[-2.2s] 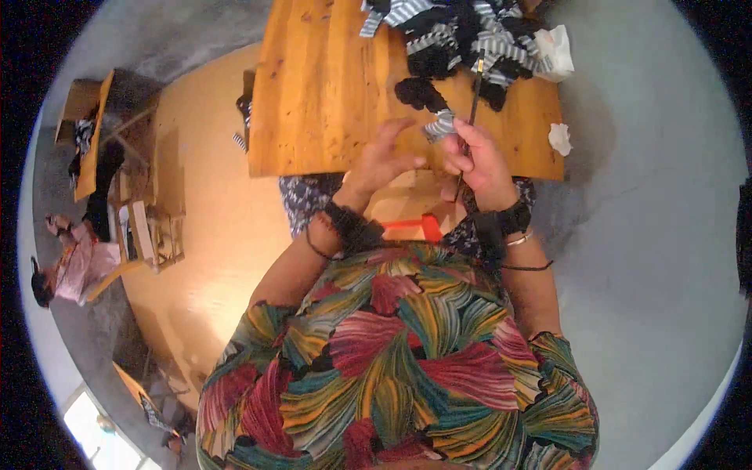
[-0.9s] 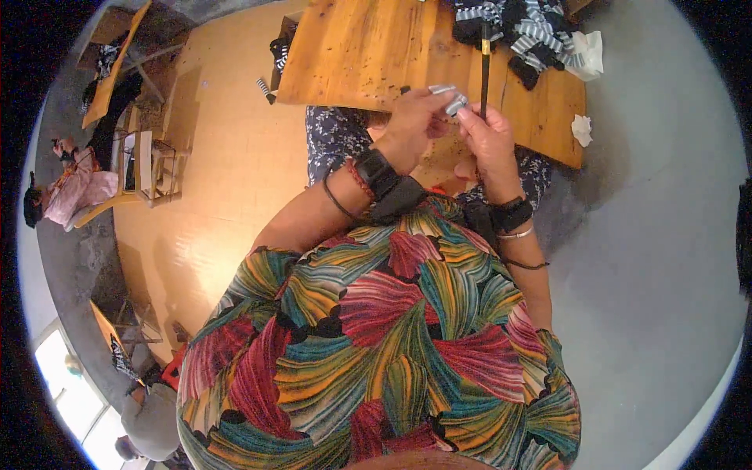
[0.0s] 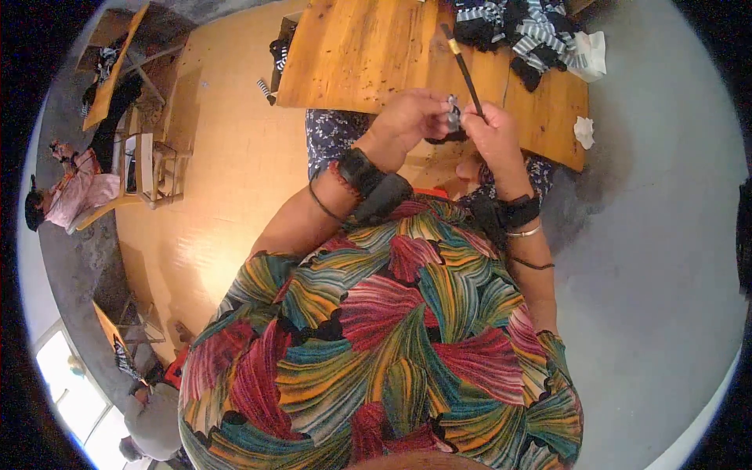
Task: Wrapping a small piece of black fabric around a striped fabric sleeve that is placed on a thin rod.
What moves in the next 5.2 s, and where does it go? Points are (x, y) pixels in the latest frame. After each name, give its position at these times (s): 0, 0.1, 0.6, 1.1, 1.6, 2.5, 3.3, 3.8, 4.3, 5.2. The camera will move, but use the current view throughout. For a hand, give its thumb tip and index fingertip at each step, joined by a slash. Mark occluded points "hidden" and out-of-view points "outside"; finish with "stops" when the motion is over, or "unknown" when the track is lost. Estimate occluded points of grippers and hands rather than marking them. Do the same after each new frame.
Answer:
black-and-white striped fabric sleeve with black end: (452, 115) (454, 97) (459, 101) (452, 113) (446, 109) (462, 97) (443, 105) (438, 112) (444, 102) (444, 127)
thin dark rod with yellow band: (474, 96) (475, 96) (481, 87) (469, 96) (466, 92) (485, 80) (462, 95) (451, 99) (452, 96) (453, 103)
left hand: (445, 102)/(453, 109) (444, 92)/(454, 98) (455, 104)/(457, 101) (444, 109)/(445, 114) (445, 106)/(439, 105) (452, 99)/(457, 99) (441, 102)/(441, 104) (445, 116)/(448, 122) (439, 105)/(443, 101) (446, 137)/(449, 136)
right hand: (464, 114)/(463, 120) (467, 110)/(466, 116) (460, 106)/(464, 114) (461, 108)/(467, 109) (459, 111)/(457, 120) (468, 95)/(472, 100) (456, 107)/(458, 119) (445, 113)/(441, 120) (452, 108)/(459, 108) (452, 115)/(450, 118)

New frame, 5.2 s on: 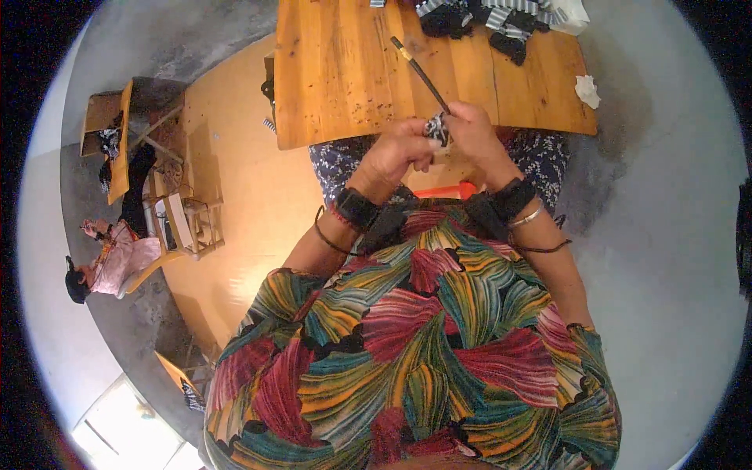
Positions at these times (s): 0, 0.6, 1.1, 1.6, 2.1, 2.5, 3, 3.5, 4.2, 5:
black-and-white striped fabric sleeve with black end: (436, 129) (427, 114) (421, 113) (437, 121) (420, 108) (440, 120) (432, 121) (436, 129) (426, 124) (443, 128)
thin dark rod with yellow band: (439, 101) (446, 95) (435, 100) (443, 96) (441, 87) (447, 91) (448, 92) (446, 97) (451, 103) (455, 96)
left hand: (438, 141)/(442, 138) (427, 116)/(432, 109) (414, 119)/(422, 112) (441, 135)/(445, 135) (412, 105)/(415, 96) (426, 117)/(429, 100) (427, 119)/(434, 106) (431, 121)/(436, 114) (417, 119)/(427, 105) (439, 125)/(449, 116)
right hand: (442, 114)/(441, 117) (442, 109)/(437, 119) (437, 114)/(441, 111) (439, 108)/(437, 116) (434, 105)/(434, 113) (441, 104)/(438, 110) (444, 108)/(442, 117) (444, 120)/(442, 128) (445, 119)/(449, 128) (456, 120)/(452, 122)

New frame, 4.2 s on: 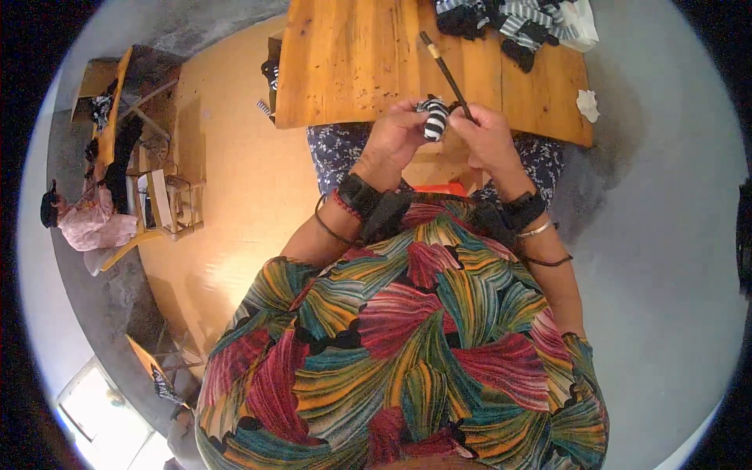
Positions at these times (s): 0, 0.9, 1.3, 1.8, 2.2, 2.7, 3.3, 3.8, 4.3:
black-and-white striped fabric sleeve with black end: (434, 117) (451, 123) (449, 124) (439, 134) (459, 109) (400, 88) (402, 80) (409, 81) (390, 52)
thin dark rod with yellow band: (461, 100) (468, 93) (479, 100) (463, 97) (489, 100) (466, 120) (461, 122) (449, 119) (419, 89)
left hand: (426, 111)/(436, 99) (447, 120)/(457, 112) (440, 116)/(451, 107) (442, 115)/(450, 107) (447, 123)/(453, 93) (382, 58)/(399, 58) (405, 57)/(406, 52) (421, 65)/(419, 52) (419, 58)/(423, 51)
right hand: (453, 115)/(455, 125) (466, 116)/(461, 118) (476, 122)/(473, 130) (463, 122)/(463, 135) (476, 103)/(471, 113) (479, 132)/(471, 145) (474, 135)/(471, 147) (458, 132)/(454, 145) (423, 92)/(421, 109)

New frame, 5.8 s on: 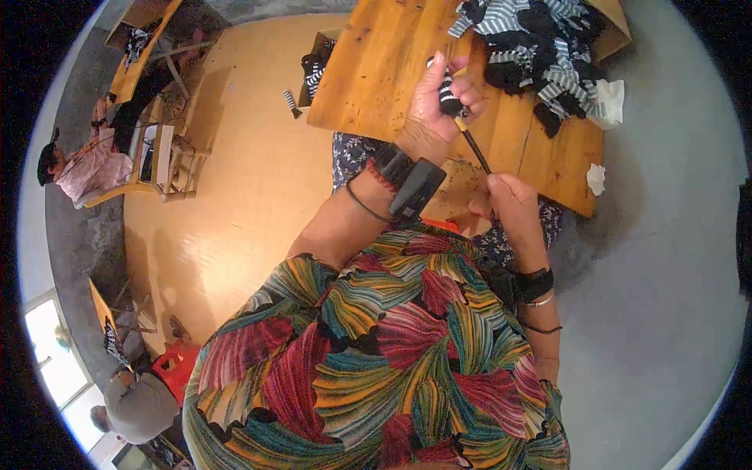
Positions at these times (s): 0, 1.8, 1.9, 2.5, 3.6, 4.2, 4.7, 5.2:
black-and-white striped fabric sleeve with black end: (450, 96) (442, 92) (442, 93) (448, 97) (449, 86) (454, 75) (456, 89) (458, 102)
thin dark rod with yellow band: (483, 162) (483, 164) (482, 165) (468, 149) hidden hidden (473, 147) (488, 160)
left hand: (432, 53)/(466, 62) (444, 66)/(458, 73) (448, 71)/(459, 75) (481, 105)/(484, 97) (463, 77)/(477, 79) (471, 71)/(468, 78) (438, 47)/(468, 49) (448, 55)/(457, 62)
right hand: (491, 179)/(486, 193) (489, 181)/(482, 194) (488, 179)/(480, 193) (474, 147)/(467, 160) (470, 142)/(460, 156) (476, 147)/(475, 164) (481, 149)/(471, 169) (490, 172)/(486, 188)

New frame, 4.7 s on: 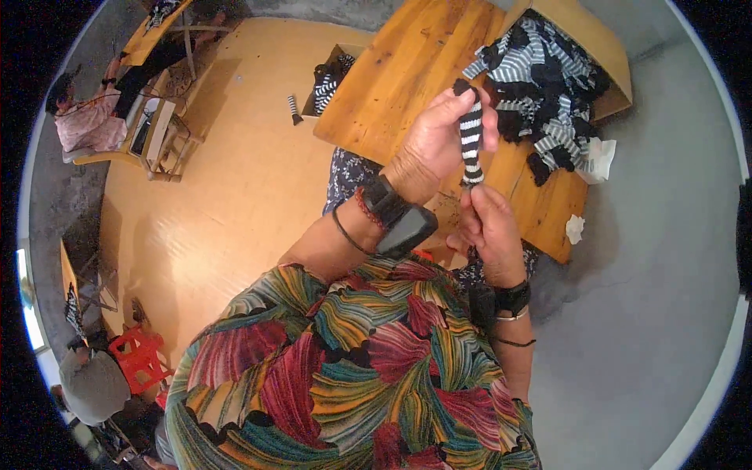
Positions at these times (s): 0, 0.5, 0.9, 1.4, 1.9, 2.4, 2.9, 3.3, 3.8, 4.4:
black-and-white striped fabric sleeve with black end: (470, 134) (469, 147) (466, 141) (470, 141) (478, 151) (484, 129) (477, 142) (480, 134) (482, 130) (484, 145)
thin dark rod with yellow band: (471, 188) (481, 202) (481, 200) (480, 198) (480, 206) (479, 202) (479, 198) (484, 196) (491, 193) hidden
left hand: (464, 93)/(487, 99) (469, 102)/(475, 109) (481, 124)/(482, 119) (472, 102)/(479, 97) (504, 133)/(495, 92) (503, 134)/(501, 109) (485, 99)/(489, 90) (502, 119)/(505, 105) (468, 73)/(490, 82) (469, 88)/(489, 96)
right hand: (478, 191)/(466, 208) (481, 212)/(475, 227) (473, 196)/(465, 214) (481, 207)/(473, 224) (481, 210)/(473, 228) (480, 189)/(467, 204) (482, 201)/(471, 211) (485, 189)/(472, 201) (492, 200)/(482, 212) (490, 197)/(477, 210)

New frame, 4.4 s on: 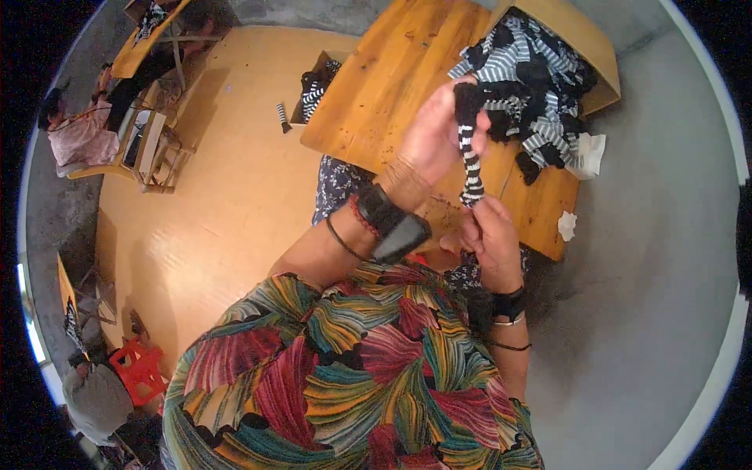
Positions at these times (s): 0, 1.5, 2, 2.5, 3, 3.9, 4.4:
black-and-white striped fabric sleeve with black end: (469, 146) (471, 153) (473, 146) (473, 154) (478, 158) (487, 154) (485, 159)
left hand: (450, 89)/(472, 96) (473, 110)/(486, 115) (444, 80)/(473, 81) (483, 107)/(485, 81) (479, 104)/(507, 100) (464, 78)/(502, 93) (503, 130)/(507, 127)

